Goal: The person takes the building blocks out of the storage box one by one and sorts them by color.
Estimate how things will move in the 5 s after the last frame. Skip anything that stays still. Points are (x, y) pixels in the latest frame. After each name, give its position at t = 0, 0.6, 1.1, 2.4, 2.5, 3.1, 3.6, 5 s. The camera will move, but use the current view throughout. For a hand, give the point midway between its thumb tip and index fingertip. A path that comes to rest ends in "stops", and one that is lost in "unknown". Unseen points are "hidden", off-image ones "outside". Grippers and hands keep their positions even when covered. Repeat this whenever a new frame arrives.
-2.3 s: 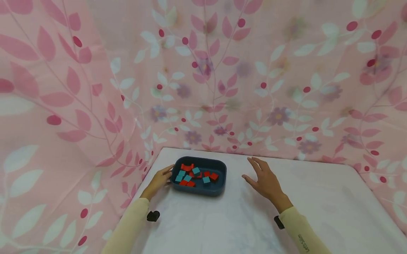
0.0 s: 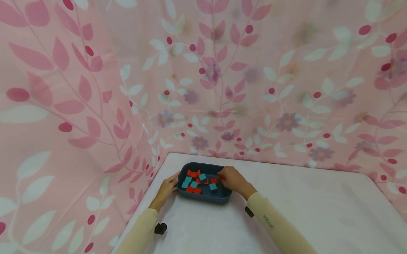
red cube block: (221, 178) (241, 164) (249, 174) (249, 184) stops
small red block: (213, 181) (213, 181) (213, 181) (213, 181) (213, 181) (213, 181) (214, 181) (252, 173)
right hand: (218, 178) (237, 165) (245, 175) (240, 178) (235, 175) (213, 177) (212, 183) (249, 176)

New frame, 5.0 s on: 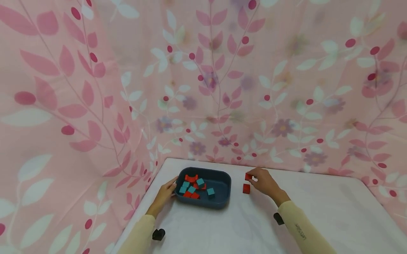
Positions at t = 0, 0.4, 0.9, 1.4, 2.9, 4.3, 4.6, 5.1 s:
small red block: (249, 176) (255, 186) (253, 190) stops
long red rectangular block: (200, 186) (200, 186) (200, 186) (200, 186) (199, 187) (215, 178) (224, 174) (249, 175)
right hand: (246, 179) (254, 188) (252, 192) (251, 192) (202, 185) (216, 177) (227, 174) (253, 175)

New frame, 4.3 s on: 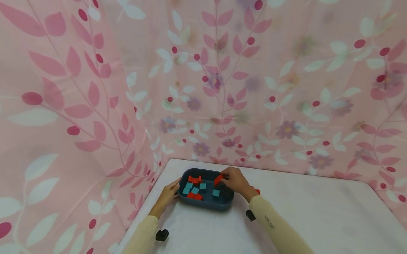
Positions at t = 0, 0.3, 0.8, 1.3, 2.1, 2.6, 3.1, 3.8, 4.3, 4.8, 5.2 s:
long red rectangular block: (219, 179) (228, 176) (253, 177) (268, 186) (267, 193) (266, 194) (265, 193) (263, 191) hidden hidden hidden
right hand: (220, 178) (231, 175) (257, 177) (273, 187) (272, 194) (270, 196) (259, 193) (257, 194) (248, 187) (246, 186) (227, 176)

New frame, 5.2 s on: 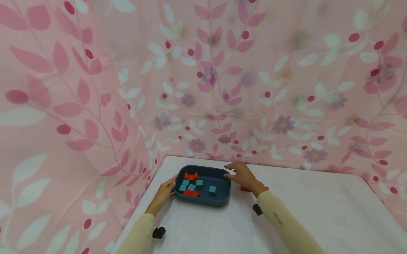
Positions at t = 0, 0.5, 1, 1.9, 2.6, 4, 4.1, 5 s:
red arch block: (191, 176) (191, 176) (191, 176) (191, 176) (210, 170) (278, 191) stops
right hand: (223, 172) (198, 172) (194, 175) (194, 177) (214, 169) (284, 192) (282, 192) (270, 181)

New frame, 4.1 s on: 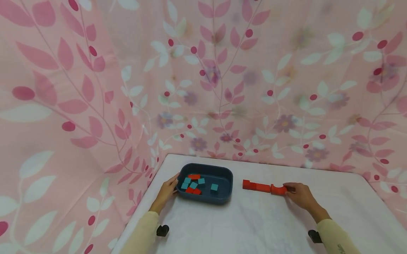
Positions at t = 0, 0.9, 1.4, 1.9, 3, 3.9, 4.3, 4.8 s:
red cube block: (197, 191) (197, 191) (197, 191) (197, 191) (198, 191) (227, 175) (253, 172) (280, 179)
right hand: (284, 191) (272, 179) (229, 172) (199, 187) (196, 194) (226, 176) (252, 174) (279, 180)

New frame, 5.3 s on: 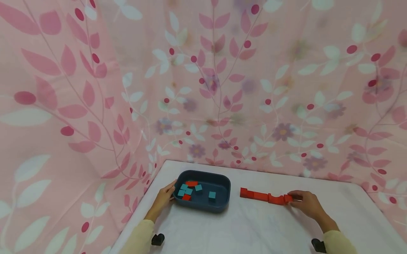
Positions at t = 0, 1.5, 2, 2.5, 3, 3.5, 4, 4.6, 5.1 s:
red cube block: (186, 198) (186, 198) (186, 198) (186, 198) (186, 198) (188, 199) (196, 197) (201, 193) (227, 180)
right hand: (288, 201) (235, 182) (198, 181) (186, 193) (184, 199) (187, 202) (192, 200) (197, 194) (224, 182)

